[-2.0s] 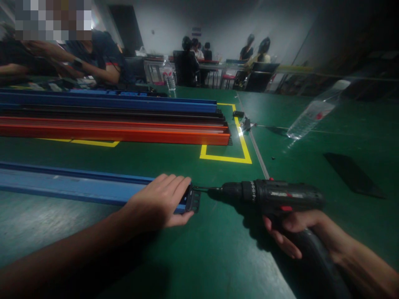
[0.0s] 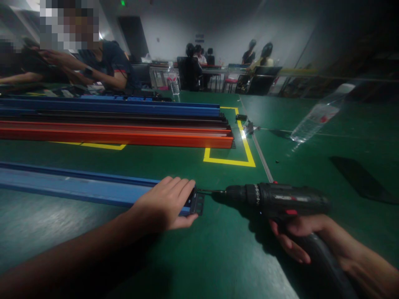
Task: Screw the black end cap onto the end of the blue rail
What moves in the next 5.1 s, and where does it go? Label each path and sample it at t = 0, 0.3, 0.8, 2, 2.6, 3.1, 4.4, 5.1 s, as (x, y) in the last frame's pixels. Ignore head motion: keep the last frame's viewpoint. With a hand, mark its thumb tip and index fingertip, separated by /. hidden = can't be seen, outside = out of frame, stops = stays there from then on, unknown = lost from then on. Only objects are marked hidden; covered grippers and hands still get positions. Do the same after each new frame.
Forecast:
right hand: (292, 228)/(275, 228) (291, 228)/(273, 228) (289, 227)/(272, 228) (290, 227)/(271, 229) (290, 226)/(272, 229) (290, 226)/(272, 229) (287, 221)/(270, 226) (287, 221)/(271, 225)

